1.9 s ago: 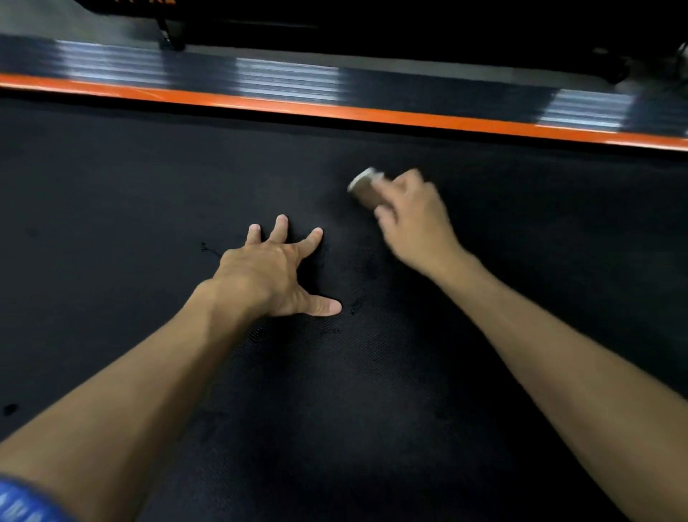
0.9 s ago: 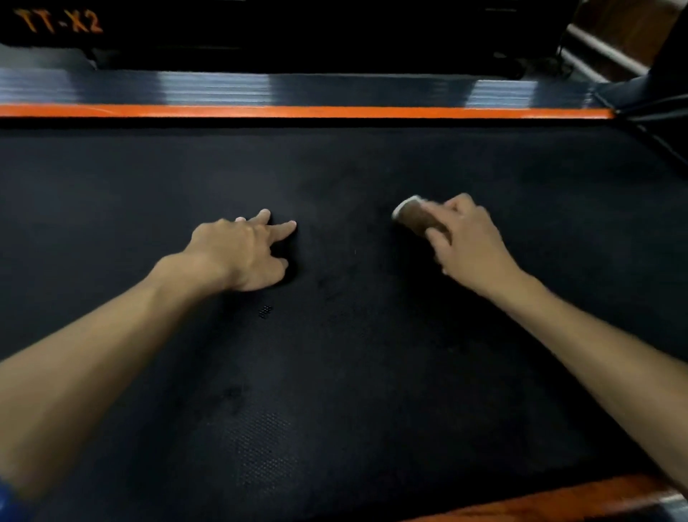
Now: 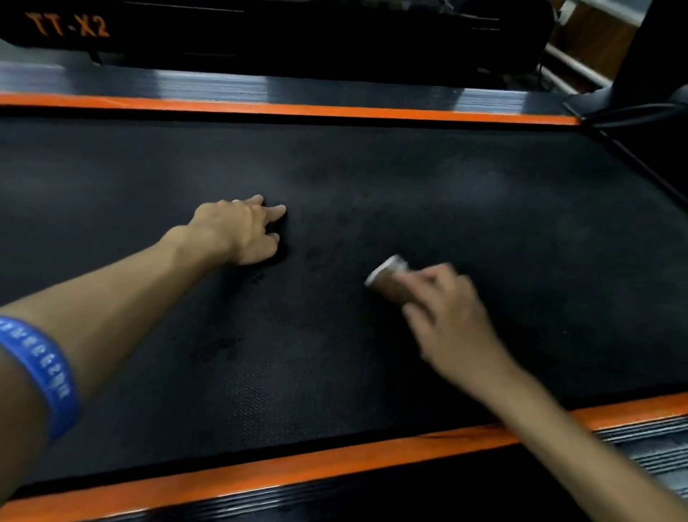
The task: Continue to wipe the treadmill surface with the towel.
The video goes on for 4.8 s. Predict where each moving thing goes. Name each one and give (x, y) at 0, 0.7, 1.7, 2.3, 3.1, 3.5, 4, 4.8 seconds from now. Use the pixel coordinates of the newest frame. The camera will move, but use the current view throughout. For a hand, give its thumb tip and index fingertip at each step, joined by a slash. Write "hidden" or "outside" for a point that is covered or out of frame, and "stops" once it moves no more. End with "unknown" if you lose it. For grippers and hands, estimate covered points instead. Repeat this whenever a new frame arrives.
brown towel with white trim: (389, 280) (219, 352) (309, 202) (301, 189) (275, 178) (204, 228) (264, 235) (288, 222)
left hand: (277, 231)/(284, 199) (210, 219)/(219, 188) (171, 232)/(185, 193) (167, 223)/(177, 184) (174, 199)/(180, 161) (174, 205)/(182, 167) (216, 194)/(231, 191) (259, 182)/(270, 169)
right hand: (399, 318)/(385, 283) (254, 385)/(223, 343) (320, 217)/(318, 190) (317, 200)/(311, 175) (289, 194)/(286, 170) (214, 230)/(204, 209) (264, 228)/(256, 176) (333, 242)/(314, 228)

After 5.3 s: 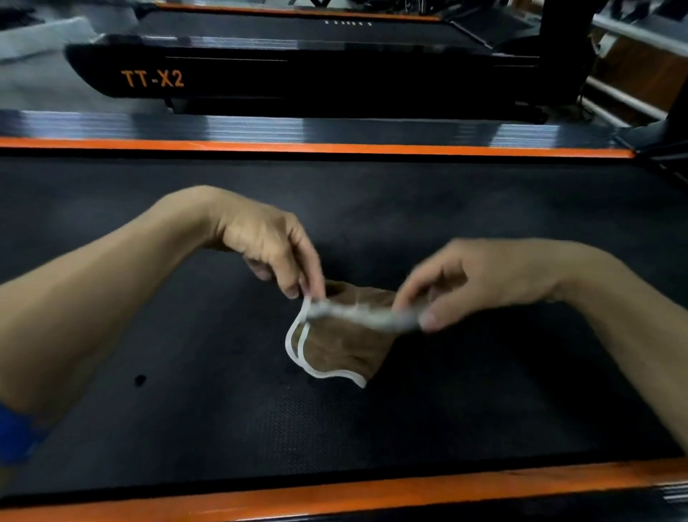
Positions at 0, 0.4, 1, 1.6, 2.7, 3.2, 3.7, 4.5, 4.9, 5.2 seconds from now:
brown towel with white trim: (346, 334) (361, 352) (365, 322) (237, 401) (305, 297) (397, 245) (348, 278) (374, 203) (238, 305) (304, 208)
left hand: (286, 299)/(309, 301) (338, 315)/(343, 296) (322, 312)/(334, 298) (271, 255)/(281, 250) (252, 251)/(262, 247) (244, 257)/(252, 254) (249, 256)/(260, 255) (240, 239)/(235, 219) (239, 230)/(235, 216) (244, 221)/(238, 205)
right hand: (421, 324)/(406, 314) (383, 316)/(389, 304) (391, 300)/(395, 290) (266, 442)/(244, 398) (294, 331)/(307, 301) (404, 268)/(404, 246) (384, 285)/(370, 263) (364, 221)/(369, 208) (280, 295)/(262, 277) (308, 218)/(313, 213)

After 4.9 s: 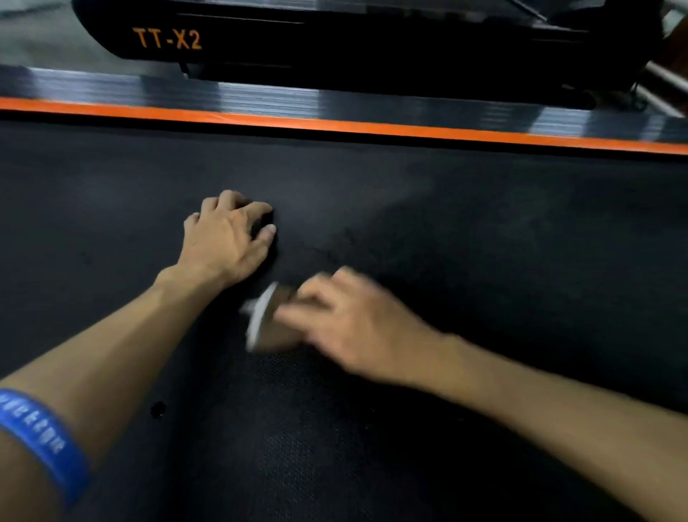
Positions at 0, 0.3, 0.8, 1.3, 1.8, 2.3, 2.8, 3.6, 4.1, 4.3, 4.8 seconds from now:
brown towel with white trim: (274, 317) (350, 201) (416, 164) (390, 162) (292, 164) (293, 165) (309, 218) (260, 290) (226, 264) (87, 485) (273, 275)
left hand: (274, 223)/(267, 205) (279, 212)/(271, 192) (276, 211)/(273, 193) (273, 204)/(273, 193) (282, 205)/(273, 189) (260, 210)/(268, 189) (240, 220)/(257, 200) (221, 266)/(234, 241) (108, 300)/(127, 254) (117, 288)/(134, 243) (58, 356)/(87, 298)
right hand: (324, 308)/(302, 284) (355, 214)/(358, 206) (414, 177)/(419, 166) (403, 177)/(400, 162) (319, 172)/(307, 158) (310, 181)/(301, 169) (317, 249)/(304, 227) (275, 336)/(255, 305) (250, 276)/(231, 259) (151, 487)/(94, 482) (294, 308)/(271, 285)

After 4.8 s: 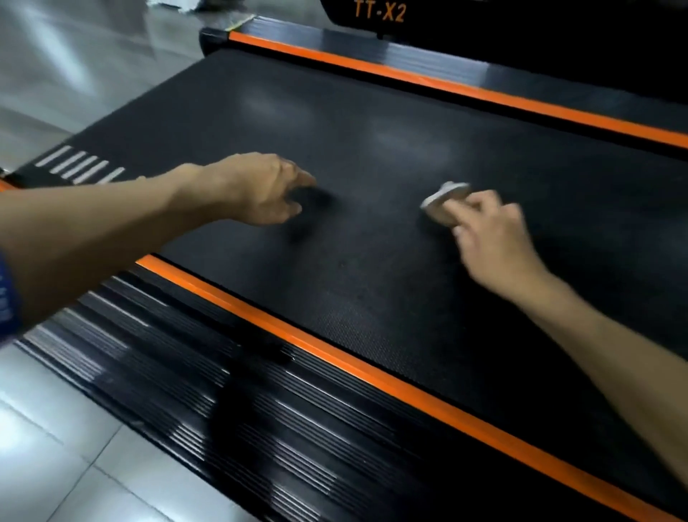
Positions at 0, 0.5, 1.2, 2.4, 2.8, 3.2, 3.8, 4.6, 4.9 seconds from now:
brown towel with white trim: (445, 203) (450, 233) (427, 241) (479, 114) (352, 146) (465, 106) (410, 104) (358, 141) (368, 150)
left hand: (300, 206)/(318, 179) (312, 200)/(327, 173) (295, 202)/(318, 176) (363, 198)/(357, 163) (362, 196)/(352, 161) (360, 199)/(351, 165) (330, 185)/(331, 161) (294, 163)/(297, 157) (287, 162)/(291, 157)
right hand: (453, 234)/(440, 212) (466, 243)/(460, 222) (414, 260)/(432, 238) (472, 131)/(484, 121) (376, 154)/(368, 136) (452, 124)/(457, 118) (407, 124)/(407, 117) (349, 171)/(350, 159) (379, 158)/(373, 139)

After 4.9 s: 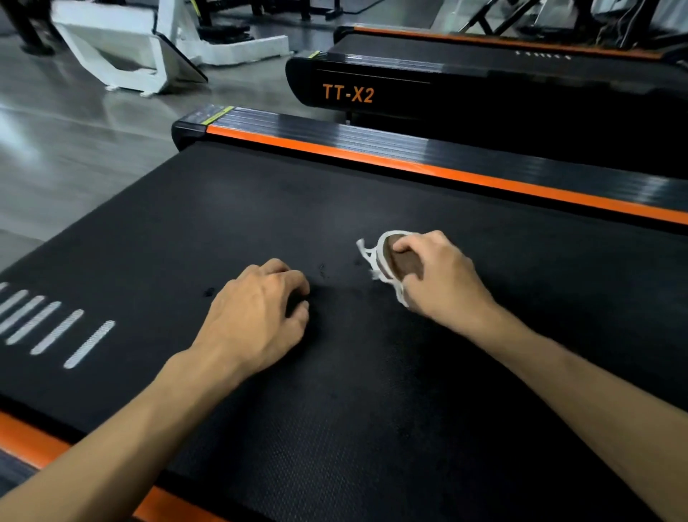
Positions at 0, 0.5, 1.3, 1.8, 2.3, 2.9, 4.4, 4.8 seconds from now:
brown towel with white trim: (396, 262) (369, 276) (327, 249) (336, 291) (278, 442) (325, 486) (471, 205) (352, 231)
left hand: (309, 295)/(310, 283) (301, 291)/(303, 281) (254, 283)/(256, 276) (283, 288)/(286, 279) (289, 293)/(292, 281) (276, 305)/(278, 292) (278, 311)/(289, 283) (289, 326)/(291, 287)
right hand: (411, 271)/(400, 248) (388, 299)/(385, 275) (365, 254)/(344, 236) (372, 301)/(344, 284) (333, 437)/(289, 416) (382, 486)/(333, 468) (476, 230)/(480, 207) (378, 242)/(356, 224)

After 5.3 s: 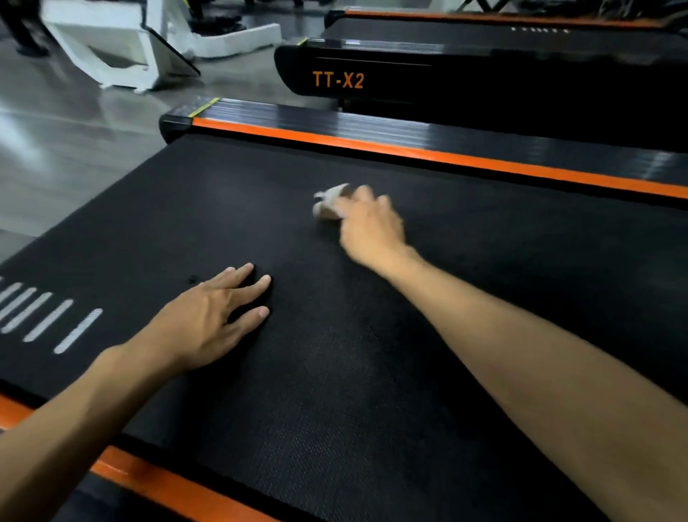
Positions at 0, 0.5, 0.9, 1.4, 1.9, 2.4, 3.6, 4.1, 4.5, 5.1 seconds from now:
brown towel with white trim: (333, 202) (348, 181) (205, 290) (150, 337) (176, 390) (121, 301) (108, 378) (281, 223) (262, 227) (248, 229)
left hand: (266, 308)/(274, 273) (217, 319)/(220, 265) (191, 286)/(197, 265) (165, 262)/(187, 253) (151, 285)/(183, 262) (84, 305)/(123, 265) (149, 279)/(168, 255) (172, 268)/(193, 248) (190, 265)/(188, 248) (175, 253)/(176, 241)
right hand: (343, 228)/(321, 207) (362, 203)/(358, 181) (228, 306)/(200, 283) (185, 363)/(155, 333) (219, 395)/(176, 370) (149, 332)/(116, 310) (170, 379)/(121, 362) (298, 239)/(279, 221) (296, 230)/(267, 222) (284, 233)/(252, 221)

